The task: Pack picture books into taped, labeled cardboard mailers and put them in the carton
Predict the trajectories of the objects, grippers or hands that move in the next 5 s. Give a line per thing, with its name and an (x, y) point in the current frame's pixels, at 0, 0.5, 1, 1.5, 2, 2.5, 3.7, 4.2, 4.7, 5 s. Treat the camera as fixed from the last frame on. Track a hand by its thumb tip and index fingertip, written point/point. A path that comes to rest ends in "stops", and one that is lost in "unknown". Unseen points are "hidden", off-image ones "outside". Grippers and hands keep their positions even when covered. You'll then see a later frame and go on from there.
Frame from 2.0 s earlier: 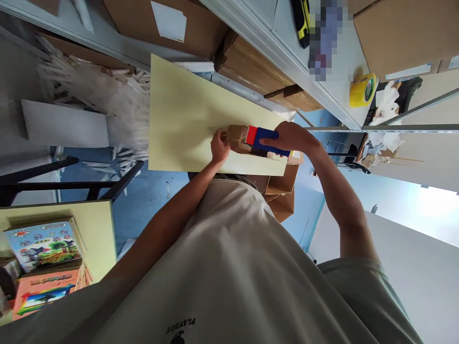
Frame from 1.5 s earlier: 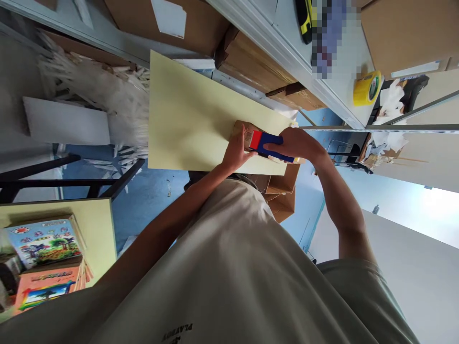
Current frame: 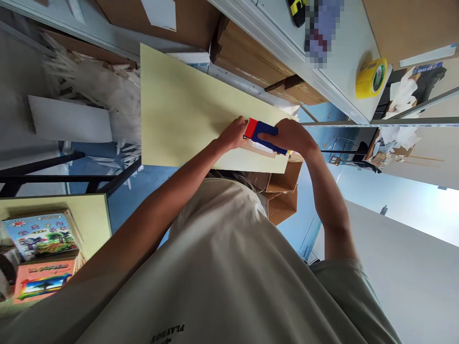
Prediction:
brown cardboard mailer box: (257, 143) (254, 144) (258, 138) (258, 140) (264, 145) (269, 147) (269, 159) (257, 147) (247, 146) (245, 133)
blue and orange tape dispenser: (265, 135) (263, 134) (278, 141) (268, 144) (285, 157) (282, 161) (285, 158) (274, 156) (267, 160) (260, 156)
left hand: (251, 140)/(251, 130) (246, 140)/(248, 129) (248, 140)/(248, 126) (239, 130)/(242, 127) (244, 131)/(238, 127) (253, 133)/(239, 128) (252, 153)/(242, 153) (237, 150)/(226, 143) (236, 153)/(231, 151) (235, 146)/(229, 140)
right hand: (253, 138)/(271, 135) (256, 134)/(271, 135) (266, 144)/(281, 143) (261, 146)/(269, 141) (277, 158)/(283, 157) (274, 159)/(279, 158) (286, 157)/(276, 161) (275, 158)/(264, 156) (255, 164)/(252, 164) (250, 166)/(253, 158)

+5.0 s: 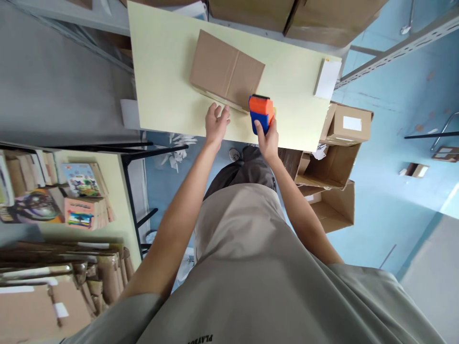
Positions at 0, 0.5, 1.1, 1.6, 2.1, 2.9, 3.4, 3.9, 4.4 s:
brown cardboard mailer box: (227, 73) (227, 73) (227, 73) (227, 73) (227, 73) (227, 73) (218, 65) (221, 55) (232, 56)
blue and orange tape dispenser: (262, 114) (264, 145) (260, 150) (260, 152) (279, 148) (281, 125) (273, 125) (268, 126) (256, 131)
left hand: (227, 102)/(225, 99) (243, 147)/(244, 134) (244, 147)/(244, 147) (242, 145)/(243, 146) (236, 126)/(233, 127) (235, 99)/(234, 110) (252, 99)/(245, 92) (242, 84)/(226, 70) (234, 83)/(221, 71)
right hand: (242, 125)/(256, 120) (256, 155)/(262, 148) (254, 164)/(260, 152) (258, 161)/(266, 153) (278, 154)/(288, 146) (272, 131)/(284, 125) (265, 132)/(276, 128) (261, 133)/(269, 130) (248, 137)/(254, 134)

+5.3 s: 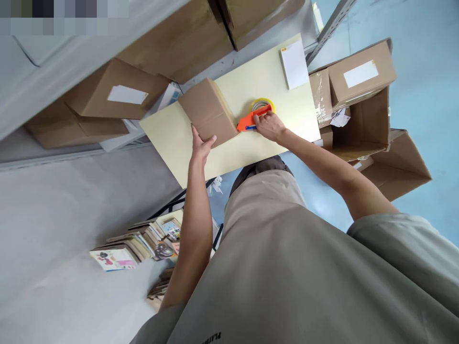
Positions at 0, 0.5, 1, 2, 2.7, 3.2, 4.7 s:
brown cardboard mailer box: (209, 113) (206, 120) (207, 122) (208, 127) (223, 137) (203, 132) (179, 121)
blue and orange tape dispenser: (255, 117) (236, 137) (255, 138) (238, 147) (282, 120) (246, 121) (229, 102)
left hand: (219, 133)/(193, 120) (233, 105)/(207, 98) unknown
right hand: (252, 126)/(256, 117) (232, 147)/(229, 147) (256, 148)/(256, 143) (238, 157)/(235, 159) (280, 124)/(285, 130) (249, 127)/(245, 123) (221, 108)/(233, 106)

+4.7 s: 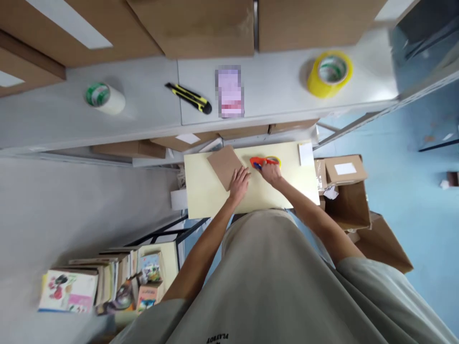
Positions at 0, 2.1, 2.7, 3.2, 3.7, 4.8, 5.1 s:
brown cardboard mailer box: (226, 166) (257, 182) (261, 179) (263, 181) (259, 172) stops
blue and orange tape dispenser: (264, 163) (287, 106) stops
left hand: (248, 182)/(252, 175) (239, 167)/(241, 176) (249, 180)/(247, 184) (251, 184)/(248, 183) (242, 188)/(238, 175) (278, 173)/(278, 159) (290, 176)/(292, 160)
right hand: (256, 165)/(263, 166) (283, 166)/(271, 175) (275, 170)/(280, 169) (277, 176)/(275, 181) (279, 184)/(281, 163) (303, 155)/(301, 146) (309, 159)/(303, 154)

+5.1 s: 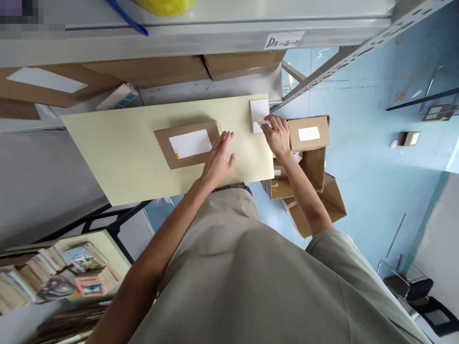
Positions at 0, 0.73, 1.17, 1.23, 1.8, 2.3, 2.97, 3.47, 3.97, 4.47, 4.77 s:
white adhesive label: (260, 115) (263, 157) (245, 166) (238, 164) (189, 177) (69, 204) (62, 210) (59, 220) (68, 216) (84, 209) (117, 194)
label backing paper: hidden hidden hidden hidden hidden hidden hidden (43, 175) outside hidden hidden
right hand: (261, 129)/(256, 120) (264, 172)/(262, 174) (254, 148)/(259, 151) (249, 146)/(255, 149) (201, 148)/(211, 148) (94, 218)/(127, 202) (83, 222)/(113, 211) (87, 225)/(119, 215) (95, 217)/(125, 212) (92, 204)/(131, 199) (146, 185)/(170, 180)

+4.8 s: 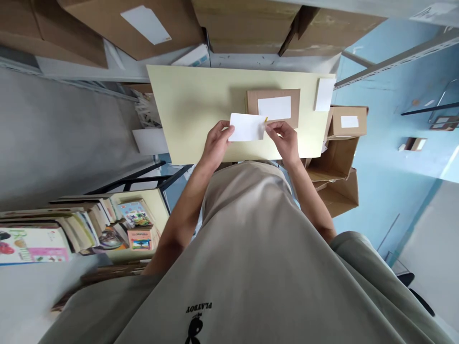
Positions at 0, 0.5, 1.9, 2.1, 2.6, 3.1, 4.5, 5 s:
white adhesive label: (247, 127) (271, 129) (271, 107) stops
left hand: (234, 124)/(234, 130) (267, 125)/(263, 128) (256, 106)/(251, 110) (256, 107)/(251, 111) (258, 105)/(253, 111) (260, 104)/(253, 110) (272, 118)/(272, 103) (272, 123)/(269, 105)
right hand: (263, 126)/(267, 130) (282, 126)/(282, 132) (289, 100)/(285, 106) (290, 99)/(285, 105) (287, 99)/(284, 105) (287, 98)/(283, 104) (270, 111)/(272, 95) (270, 119)/(269, 102)

